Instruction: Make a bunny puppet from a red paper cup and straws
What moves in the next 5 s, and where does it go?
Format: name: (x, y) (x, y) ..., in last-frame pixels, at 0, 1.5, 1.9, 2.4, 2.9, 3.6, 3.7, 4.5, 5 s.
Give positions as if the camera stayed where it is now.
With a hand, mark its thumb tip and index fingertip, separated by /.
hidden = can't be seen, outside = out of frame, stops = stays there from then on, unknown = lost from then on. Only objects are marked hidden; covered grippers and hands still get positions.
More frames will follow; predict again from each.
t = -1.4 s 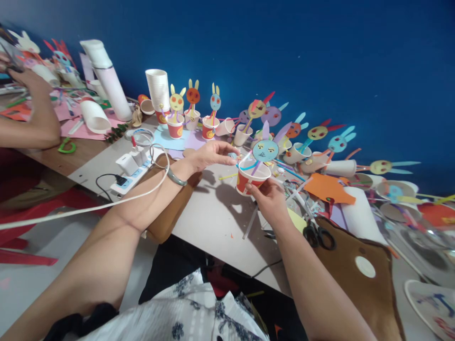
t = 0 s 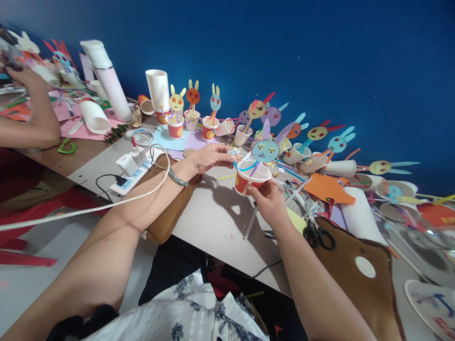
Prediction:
red paper cup bunny puppet with blue face and purple ears: (254, 170) (257, 169) (255, 169) (240, 147) (243, 150) (247, 155) stops
left hand: (240, 159)/(235, 157) (247, 178)/(246, 174) (254, 184)/(248, 178) (241, 148)/(239, 151) (246, 152)/(242, 158) (251, 163)/(241, 166) stops
right hand: (244, 183)/(244, 178) (247, 181)/(248, 175) (244, 183)/(245, 175) (256, 180)/(265, 172) (256, 178)/(261, 177) (253, 179)/(255, 181) (255, 178)/(256, 181) (254, 178)/(257, 176) (255, 179)/(254, 176)

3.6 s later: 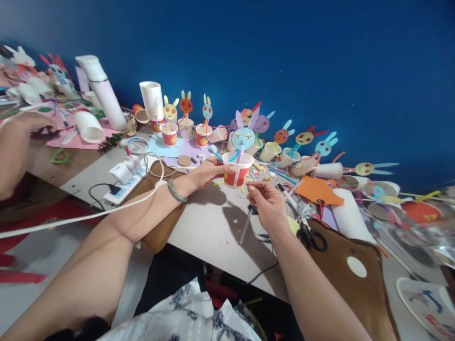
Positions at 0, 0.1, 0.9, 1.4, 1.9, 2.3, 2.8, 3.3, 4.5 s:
red paper cup bunny puppet with blue face and purple ears: (237, 161) (238, 162) (238, 162) (238, 162) (239, 164) (243, 173) (244, 176) stops
left hand: (241, 168)/(232, 172) (242, 169)/(229, 173) (240, 168)/(230, 173) (240, 168)/(230, 173) (242, 172)/(236, 175) (243, 183)/(245, 179) (243, 187)/(246, 176) stops
right hand: (245, 184)/(247, 186) (246, 183)/(248, 185) (245, 183)/(249, 180) (247, 183)/(246, 180) (249, 180)/(251, 175) (261, 175)/(253, 177) (263, 174)/(259, 180) (264, 175)/(262, 184) (248, 181)/(243, 182)

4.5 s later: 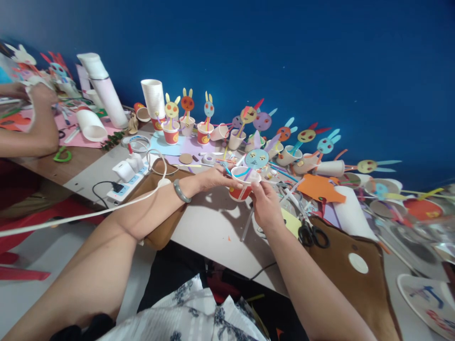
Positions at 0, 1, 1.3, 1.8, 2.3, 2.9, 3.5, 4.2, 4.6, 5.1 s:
red paper cup bunny puppet with blue face and purple ears: (246, 175) (257, 174) stops
left hand: (246, 187)/(248, 175) (242, 170)/(235, 171) (242, 169)/(234, 170) (241, 168)/(234, 168) (241, 170)/(234, 169) (238, 159)/(233, 163) (240, 163)/(234, 163) (240, 160)/(231, 166) (238, 160)/(230, 163) (238, 161)/(232, 162)
right hand: (250, 178)/(245, 180) (246, 182)/(256, 171) (247, 182)/(256, 174) (247, 182)/(260, 169) (249, 180)/(256, 169) stops

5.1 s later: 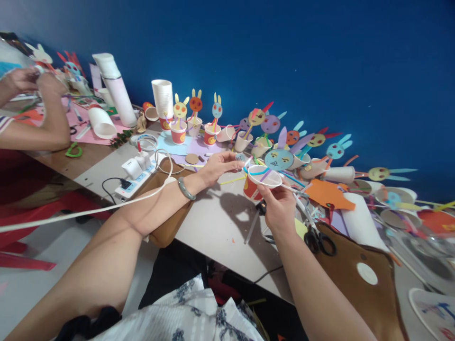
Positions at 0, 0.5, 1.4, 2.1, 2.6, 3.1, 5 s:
red paper cup bunny puppet with blue face and purple ears: (264, 176) (263, 177) (248, 184) (240, 187) (235, 188) (231, 186) (256, 179)
left hand: (246, 163)/(240, 164) (246, 161)/(239, 165) (248, 175)/(244, 153) (246, 189)/(247, 168) (237, 177)/(227, 166) (234, 176)/(220, 165) (259, 202)/(251, 195)
right hand: (257, 182)/(262, 173) (255, 183)/(261, 172) (239, 193)/(248, 179) (231, 199)/(242, 183) (230, 198)/(235, 182) (232, 194)/(233, 185) (271, 176)/(272, 182)

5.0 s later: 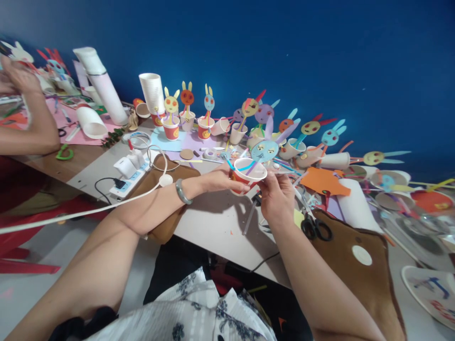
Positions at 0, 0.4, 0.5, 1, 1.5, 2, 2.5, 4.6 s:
red paper cup bunny puppet with blue face and purple ears: (250, 170) (249, 172) (250, 170) (254, 185) (255, 191) (256, 190) (255, 189) (249, 179)
left hand: (254, 193)/(246, 186) (253, 187)/(256, 183) (254, 190)/(254, 182) (254, 205)/(260, 189) (252, 211)/(267, 191) unknown
right hand: (266, 166)/(267, 173) (270, 169)/(263, 171) (272, 170)/(262, 170) (258, 180)/(263, 174) (250, 190)/(261, 181) (249, 189)/(257, 185) (250, 186)/(252, 178) (259, 179)/(256, 178)

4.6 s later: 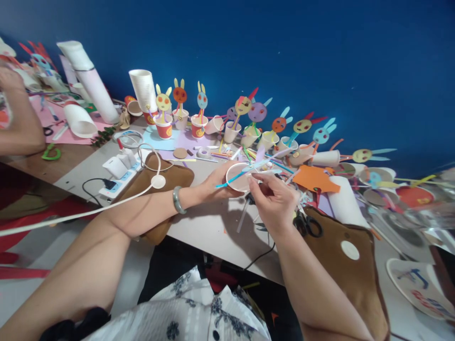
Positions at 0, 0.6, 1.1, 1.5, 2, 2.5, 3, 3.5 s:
red paper cup bunny puppet with blue face and purple ears: (241, 177) (243, 182) (244, 183) (241, 176) (238, 173) (240, 194) stops
right hand: (250, 178)/(248, 177) (249, 180)/(247, 184) (250, 180)/(247, 184) (251, 178)/(250, 176) (308, 165)/(305, 175) (250, 193)/(246, 183) (241, 191)/(240, 185) (239, 189)/(237, 184)

